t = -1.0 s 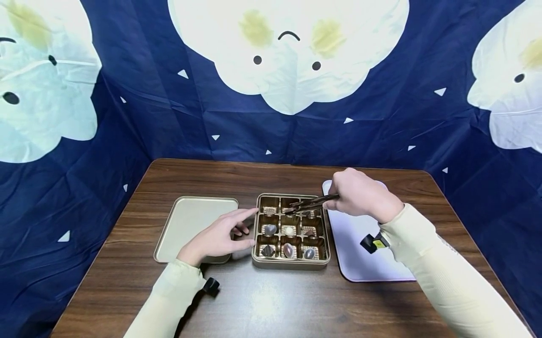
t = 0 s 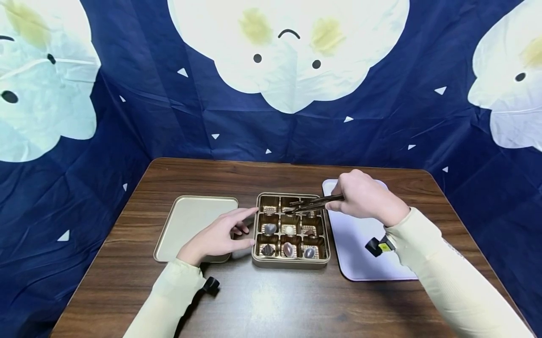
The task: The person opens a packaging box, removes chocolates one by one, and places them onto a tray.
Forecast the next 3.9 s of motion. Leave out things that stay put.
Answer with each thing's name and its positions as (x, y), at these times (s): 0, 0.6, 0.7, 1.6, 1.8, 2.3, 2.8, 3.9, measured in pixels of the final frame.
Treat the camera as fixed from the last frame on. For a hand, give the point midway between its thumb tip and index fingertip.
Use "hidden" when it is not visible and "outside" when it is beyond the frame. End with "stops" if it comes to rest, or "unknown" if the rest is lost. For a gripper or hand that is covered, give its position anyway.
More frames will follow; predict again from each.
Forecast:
metal tongs: (317, 202) (316, 202) (316, 202) (316, 202) (315, 202) (319, 203) (320, 207) (330, 205)
right hand: (327, 209) (326, 208) (327, 208) (325, 208) (325, 207) (328, 212) (332, 216) (342, 212)

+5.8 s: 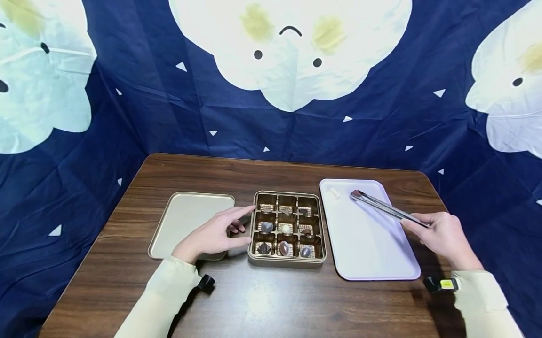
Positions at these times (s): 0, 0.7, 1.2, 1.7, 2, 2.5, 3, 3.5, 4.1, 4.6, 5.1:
metal tongs: (389, 208) (386, 206) (365, 207) (350, 207) (346, 205) (347, 205) (339, 203) (338, 202) (331, 204) (337, 205) (342, 209)
right hand: (401, 220) (395, 219) (375, 216) (361, 215) (357, 212) (353, 209) (345, 205) (344, 205) (338, 208) (344, 207) (353, 212)

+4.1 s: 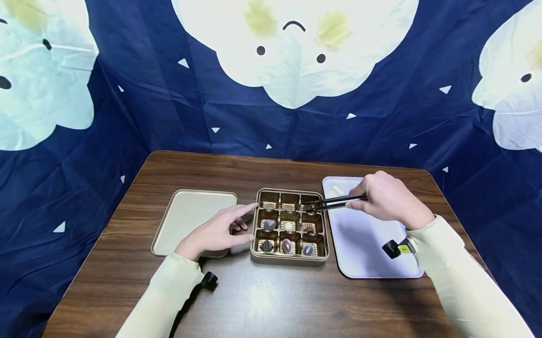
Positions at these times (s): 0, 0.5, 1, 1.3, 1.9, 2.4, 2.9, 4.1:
metal tongs: (335, 202) (340, 203) (345, 207) (348, 208) (362, 200) (398, 198) (413, 202) (410, 202)
dark square chocolate: (307, 207) (308, 207) (308, 206) (309, 206) (319, 195) (354, 189) (375, 189) (377, 195)
right hand: (342, 206) (348, 206) (356, 211) (359, 212) (376, 207) (413, 207) (429, 211) (423, 213)

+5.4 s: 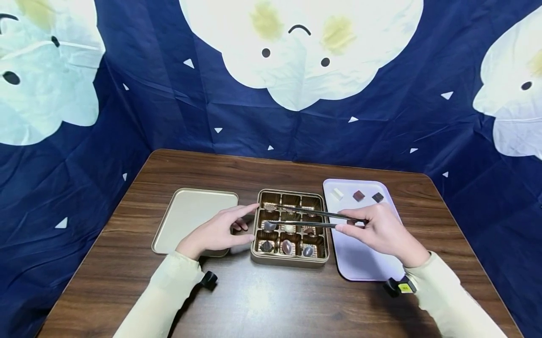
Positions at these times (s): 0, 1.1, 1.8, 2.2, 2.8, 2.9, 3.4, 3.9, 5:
metal tongs: (322, 218) (301, 218) (298, 217) (299, 218) (301, 220) (300, 220) (306, 220) (313, 218) (384, 215)
dark heart-shaped chocolate: (270, 225) (270, 225) (269, 225) (268, 225) (266, 225) (266, 225) (269, 224) (272, 218) (337, 204)
right hand: (331, 224) (307, 217) (302, 221) (303, 220) (309, 219) (309, 220) (315, 223) (325, 222) (400, 223)

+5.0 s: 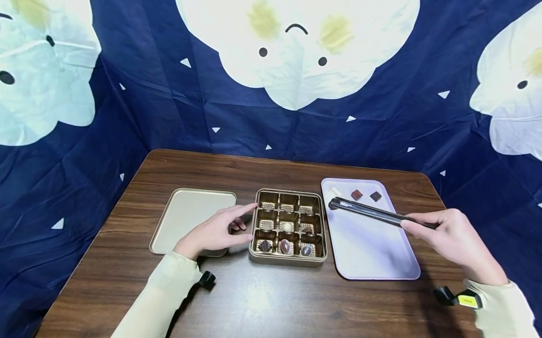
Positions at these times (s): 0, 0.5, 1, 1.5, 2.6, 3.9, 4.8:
metal tongs: (381, 214) (383, 224) (378, 221) (378, 222) (349, 221) (328, 221) (319, 220)
dark heart-shaped chocolate: (335, 204) (341, 215) (338, 210) stops
right hand: (397, 222) (399, 231) (394, 229) (397, 230) (362, 228) (333, 224) (330, 227)

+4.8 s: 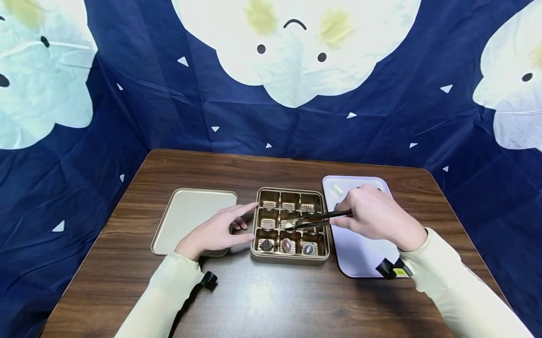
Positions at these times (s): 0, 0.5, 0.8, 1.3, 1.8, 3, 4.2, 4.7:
metal tongs: (320, 219) (317, 219) (317, 219) (315, 219) (317, 219) (324, 223) (373, 215) (398, 219)
round white chocolate: (289, 225) (289, 225) (289, 225) (289, 225) (289, 224) (286, 222) (323, 204) (352, 205)
right hand: (332, 226) (332, 224) (330, 225) (327, 225) (332, 225) (332, 228) (384, 222) (412, 226)

